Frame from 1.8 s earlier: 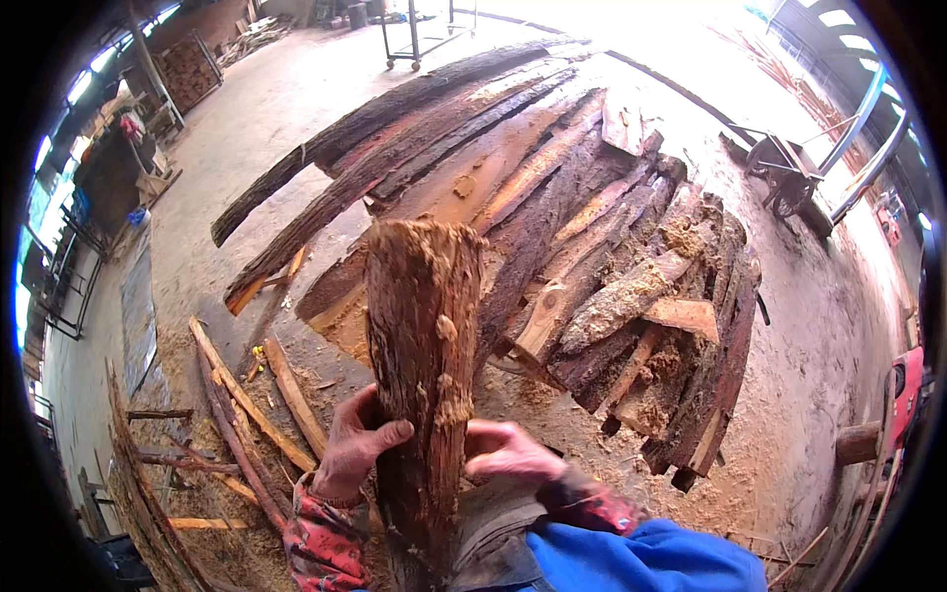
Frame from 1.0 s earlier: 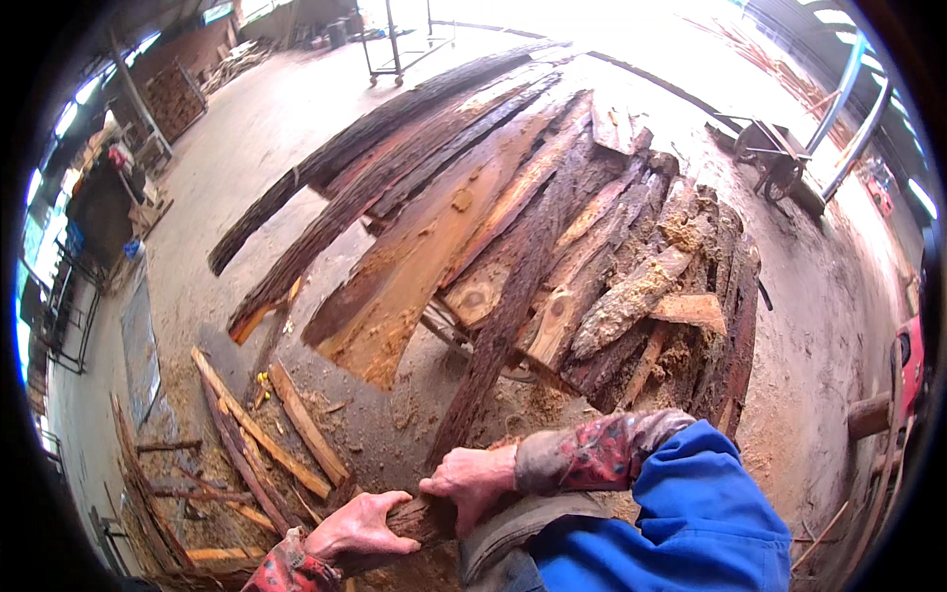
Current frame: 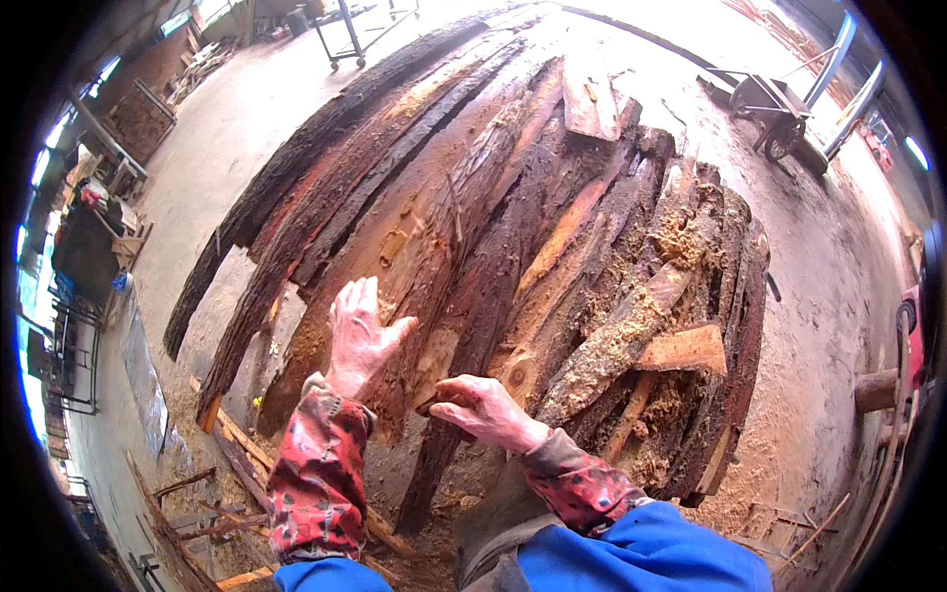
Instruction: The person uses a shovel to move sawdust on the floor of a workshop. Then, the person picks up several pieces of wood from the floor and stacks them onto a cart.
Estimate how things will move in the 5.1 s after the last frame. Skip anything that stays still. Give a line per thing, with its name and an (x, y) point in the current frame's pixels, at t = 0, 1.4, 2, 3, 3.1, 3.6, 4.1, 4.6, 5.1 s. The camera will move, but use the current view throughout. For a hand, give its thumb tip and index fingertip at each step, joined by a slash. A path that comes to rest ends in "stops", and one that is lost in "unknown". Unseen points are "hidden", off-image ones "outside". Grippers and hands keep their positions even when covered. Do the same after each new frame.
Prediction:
thick reddish bark slab with frayed bark: (441, 244) (453, 211) stops
short flat offcut with pale face and dark bark back: (590, 95) (581, 88) (578, 125) (623, 169) (615, 169) (627, 163) (635, 167) (640, 178) (661, 193)
left hand: (408, 324)/(368, 279) (449, 282)/(412, 237) stops
right hand: (437, 410)/(440, 390) (593, 128)/(597, 131) (588, 165)/(586, 163) (598, 268)/(604, 248) (595, 266)/(600, 249) (551, 221)/(551, 180) (585, 212)/(575, 185) (623, 263)/(605, 244) (640, 255)/(628, 239)

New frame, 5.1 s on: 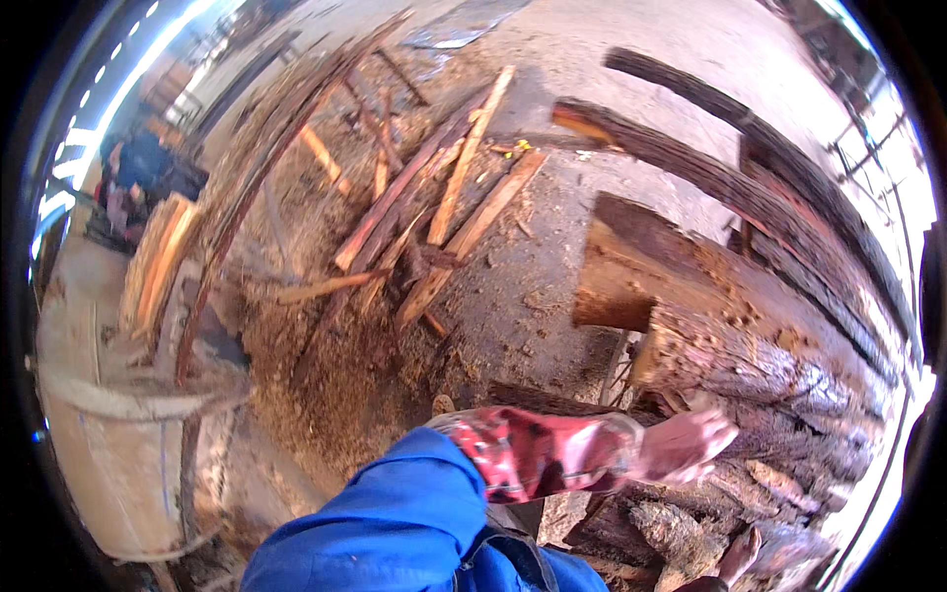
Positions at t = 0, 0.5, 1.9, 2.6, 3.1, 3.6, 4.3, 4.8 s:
wide dark bark slab: hidden hidden (288, 106) (288, 106) (304, 97) (295, 93) (282, 108) (286, 130)
left hand: (707, 473)/(730, 430) (409, 423)/(401, 415) (320, 275)/(316, 279) (287, 138)/(267, 127) (277, 152)/(273, 135) (272, 136)/(269, 116) (278, 132)/(276, 123) (264, 207)/(254, 188)
right hand: (742, 542)/(755, 528) (610, 429)/(613, 404) (446, 243)/(453, 247) (397, 237)/(407, 239) (400, 264)/(411, 270) (392, 268)/(402, 274) (373, 235)/(379, 241) (306, 153)/(298, 169)

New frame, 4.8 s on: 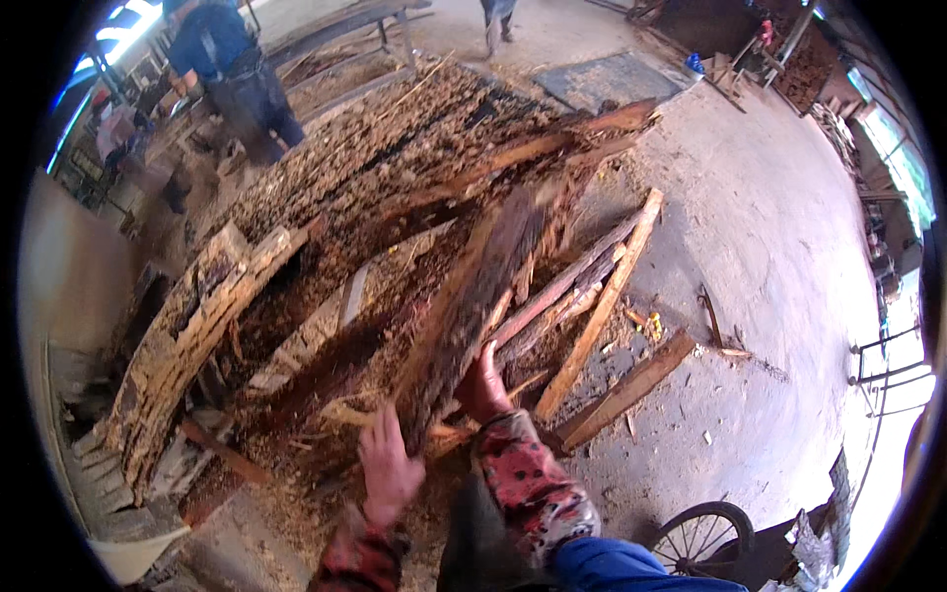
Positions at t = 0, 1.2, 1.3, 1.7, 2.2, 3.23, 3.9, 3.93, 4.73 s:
wide dark bark slab: (473, 296) (779, 367) (783, 423) (741, 560) (741, 576) outside outside outside outside
left hand: (415, 458)/(388, 406) (515, 515)/(530, 491) (525, 520)/(539, 499) (547, 524)/(559, 510) (542, 516)/(549, 504) (458, 504)/(470, 494) outside outside outside
right hand: (489, 346)/(451, 345) (729, 517)/(733, 458) (747, 537)/(753, 498) outside outside outside unknown

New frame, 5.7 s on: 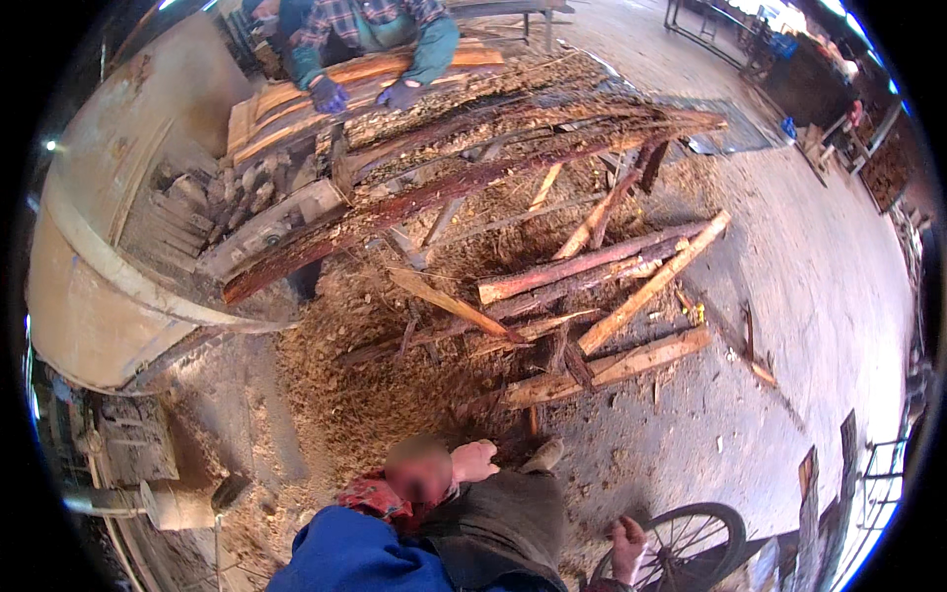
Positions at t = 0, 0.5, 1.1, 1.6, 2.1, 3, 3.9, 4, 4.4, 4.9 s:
long reddish bark slab covered in sawdust: (451, 185) (451, 185) (447, 185) (493, 178) (546, 206) (729, 283) (805, 530) (798, 540) (779, 579) outside
left hand: (498, 469)/(492, 458) (496, 424)/(483, 414) (436, 234)/(421, 195) (432, 247)/(432, 205) (435, 345)/(435, 307) (445, 377)/(472, 324) (576, 332)/(583, 300) (578, 320)/(583, 292) (608, 270)/(608, 260) (641, 260)/(633, 254)
right hand: (618, 525)/(622, 518) (622, 491)/(620, 488) (574, 504)/(576, 505) (531, 433)/(537, 436) (532, 269)/(529, 276) (582, 324)/(586, 323) (768, 509)/(776, 504) (771, 521)/(778, 517) (759, 556)/(760, 553) (749, 583)/(747, 583)

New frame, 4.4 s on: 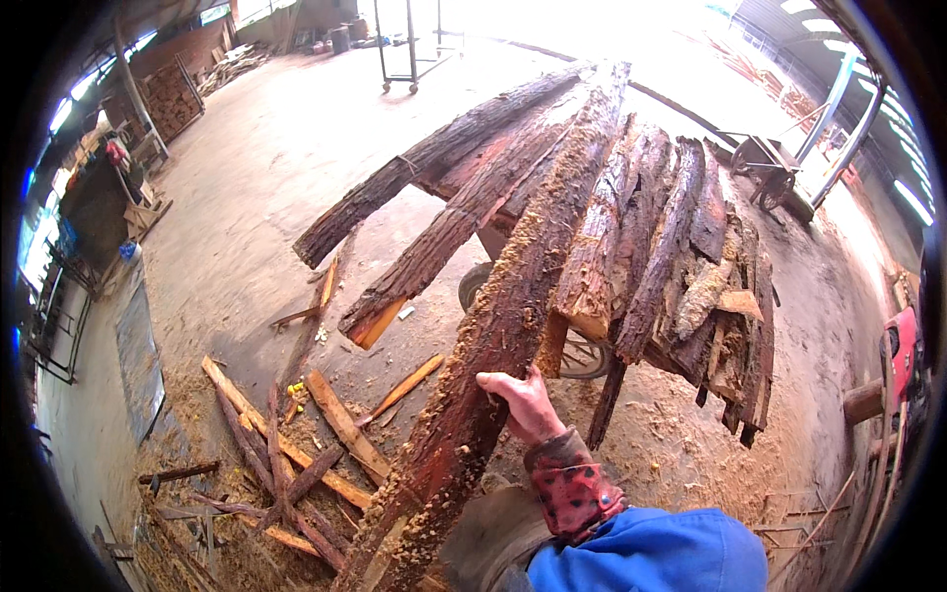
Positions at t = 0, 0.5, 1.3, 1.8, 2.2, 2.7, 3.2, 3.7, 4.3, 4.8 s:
long reddish bark slab covered in sawdust: (511, 303) (538, 300) (530, 199) (503, 191) (504, 187) (512, 178) (495, 172) (478, 194) (460, 248) (435, 230)
left hand: outside (285, 585)/(284, 582) (292, 502)/(296, 506) (306, 453)/(305, 464) (328, 400)/(320, 410) (335, 404)/(322, 408) (321, 364)/(314, 372) (343, 308)/(333, 316) (289, 333)/(287, 338) (326, 325)/(335, 321)
right hand: (484, 377)/(481, 369) (526, 348)/(526, 343) (560, 200)/(554, 201) (531, 189)/(536, 194) (540, 161)/(563, 170) (551, 165)/(562, 163) (543, 162)/(551, 159) (530, 144)/(539, 140) (501, 147)/(506, 134) (512, 154)/(515, 144)

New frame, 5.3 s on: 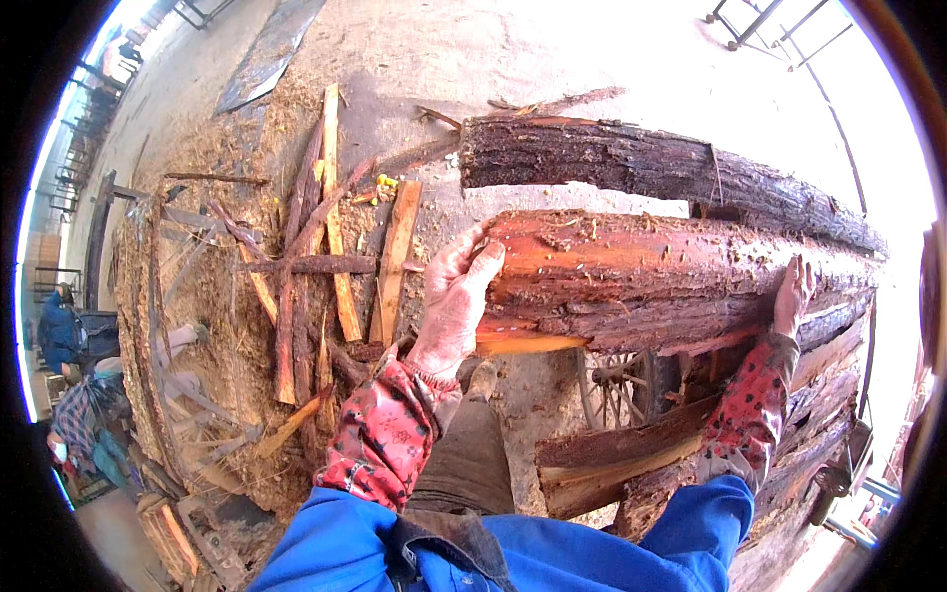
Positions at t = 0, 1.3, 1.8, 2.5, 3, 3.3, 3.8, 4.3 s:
long reddish bark slab covered in sawdust: (688, 259) (743, 285) (743, 285) hidden hidden hidden hidden hidden
left hand: (499, 246)/(501, 222) (305, 301)/(310, 304) (369, 181)/(371, 187) (329, 140)/(328, 148) (298, 93)/(300, 98) (292, 113)/(298, 115) (396, 104)/(402, 108) (380, 71)/(384, 71)
right hand: (793, 263)/(800, 256) (762, 314)/(770, 319) (765, 344)/(773, 341) (661, 63)/(671, 69) (556, 11)/(564, 17) outside/(486, 6) (385, 8)/(389, 12) (357, 20)/(359, 24)

